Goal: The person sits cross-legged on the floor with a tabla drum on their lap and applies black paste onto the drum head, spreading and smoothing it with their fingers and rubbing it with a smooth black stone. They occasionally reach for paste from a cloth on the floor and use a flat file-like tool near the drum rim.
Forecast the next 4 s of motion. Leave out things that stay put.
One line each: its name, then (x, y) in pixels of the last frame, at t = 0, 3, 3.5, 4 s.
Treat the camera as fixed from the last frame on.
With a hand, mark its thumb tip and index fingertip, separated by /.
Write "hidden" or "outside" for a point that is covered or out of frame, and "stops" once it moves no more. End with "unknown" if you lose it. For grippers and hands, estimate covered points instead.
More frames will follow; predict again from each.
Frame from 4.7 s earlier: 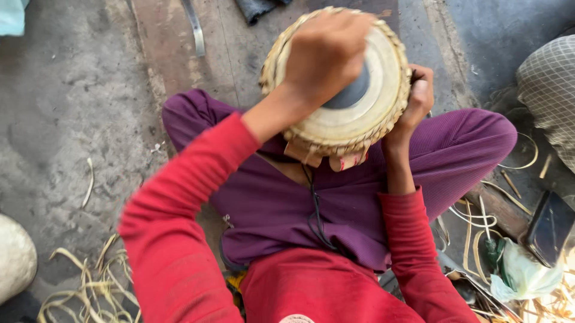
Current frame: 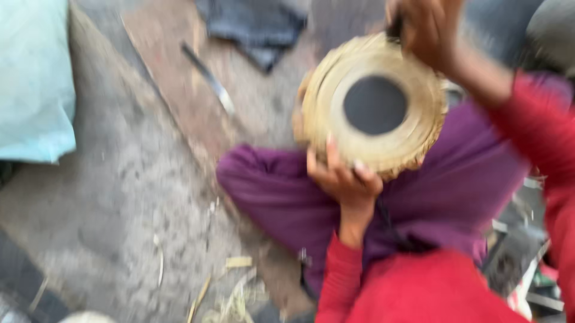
tabla drum: (373, 108) hidden (427, 66) (435, 61)
left hand: (362, 157)/(332, 134) (402, 165)/(374, 151) (402, 83)/(391, 49) (421, 74)/(420, 47)

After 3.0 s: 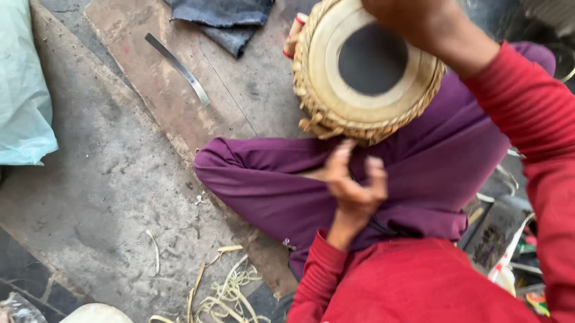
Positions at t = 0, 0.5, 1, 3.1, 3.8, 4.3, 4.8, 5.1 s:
tabla drum: hidden (385, 46) (393, 40) (379, 58) (346, 88) (349, 91) (344, 95) (342, 95)
smooth black stone: hidden hidden (412, 63) hidden hidden hidden (310, 134) (301, 139)
left hand: (372, 149)/(341, 138) (360, 66)/(348, 29) (378, 56)/(378, 25) (336, 100)/(296, 68) (322, 144)/(288, 142) (309, 151)/(295, 144) (333, 109)/(298, 103) (316, 122)/(290, 120)

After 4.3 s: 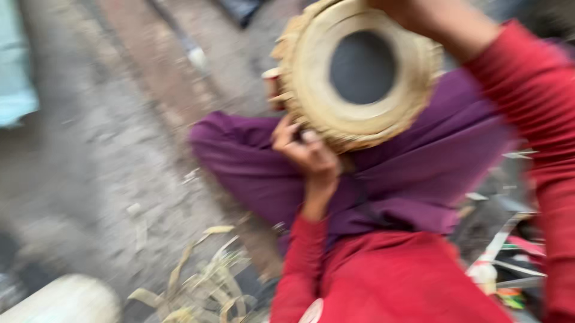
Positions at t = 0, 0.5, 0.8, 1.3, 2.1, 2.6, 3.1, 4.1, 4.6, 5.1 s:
tabla drum: (359, 72) (357, 75) (354, 76) (353, 77) (354, 80) (352, 80) (350, 79) (343, 83) (341, 77) (338, 76)
smooth black stone: hidden (316, 115) (306, 119) (308, 125) (308, 128) (305, 129) (298, 137) hidden hidden hidden
left hand: (310, 133)/(295, 124) (342, 90)/(306, 79) (323, 102)/(296, 98) (317, 114)/(293, 107) (319, 119)/(292, 109) (311, 125)/(285, 112) (292, 140)/(275, 124) (361, 31)/(360, 41) (394, 46)/(391, 55) unknown

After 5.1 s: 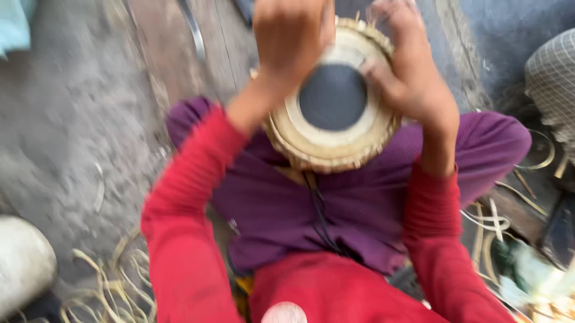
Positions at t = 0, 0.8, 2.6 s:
right hand: (355, 63)/(368, 12) (299, 52)/outside (367, 22)/outside

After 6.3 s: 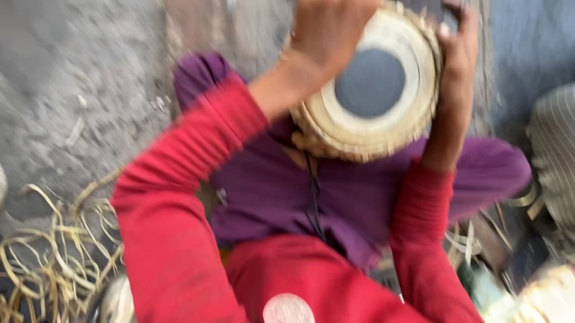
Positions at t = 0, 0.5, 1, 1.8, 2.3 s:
tabla drum: (367, 85) (365, 80) (374, 83) (377, 97) (377, 97)
left hand: (385, 30)/(378, 28) (436, 83)/(429, 80) (306, 16)/(292, 27) (334, 208)/(324, 202) (329, 207)/(316, 201)
right hand: (444, 34)/(444, 0) (431, 42)/(437, 18) (456, 15)/outside unknown

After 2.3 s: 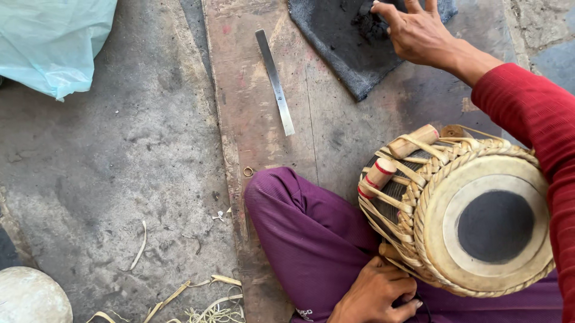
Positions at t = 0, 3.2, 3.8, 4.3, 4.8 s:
dark grey cloth: (364, 36) hidden (357, 67) stops
small lump of black paste: hidden hidden hidden (501, 198) (448, 208)
left hand: (416, 307)/(399, 300) (419, 302)/(402, 297) (418, 299)/(405, 292) (408, 309)/(395, 310) (437, 167)/(414, 171)

